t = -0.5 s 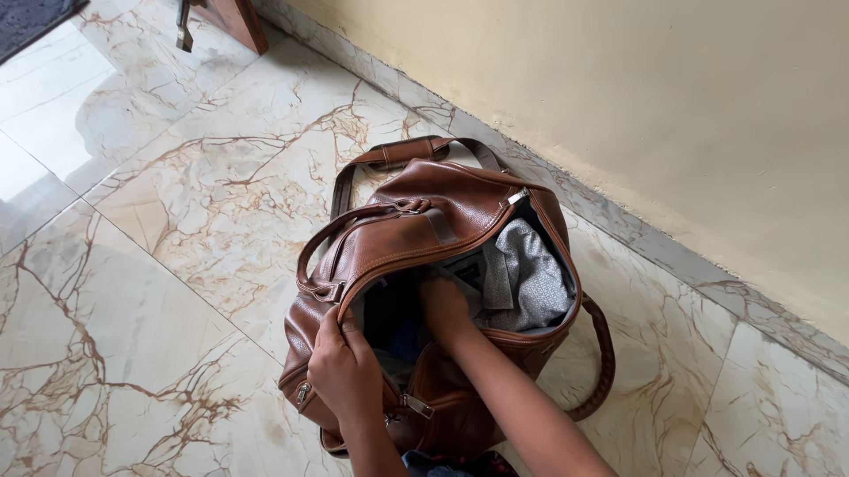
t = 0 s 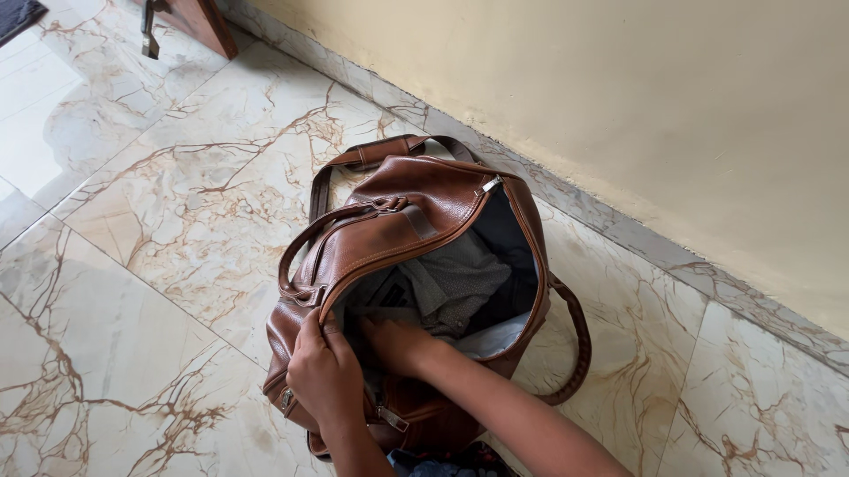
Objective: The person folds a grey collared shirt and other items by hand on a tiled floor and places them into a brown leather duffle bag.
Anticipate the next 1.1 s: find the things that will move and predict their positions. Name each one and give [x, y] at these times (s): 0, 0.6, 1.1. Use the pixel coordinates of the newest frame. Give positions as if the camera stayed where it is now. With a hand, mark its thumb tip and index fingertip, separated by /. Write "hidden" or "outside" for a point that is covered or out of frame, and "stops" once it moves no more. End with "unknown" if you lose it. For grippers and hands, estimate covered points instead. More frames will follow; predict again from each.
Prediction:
grey collared shirt: [444, 284] [422, 295] [435, 284]
left hand: [325, 315]/[319, 309] [331, 309]/[321, 302] [464, 334]/[456, 297]
right hand: [368, 350]/[357, 318] [364, 365]/[369, 355] [388, 432]/[407, 421]

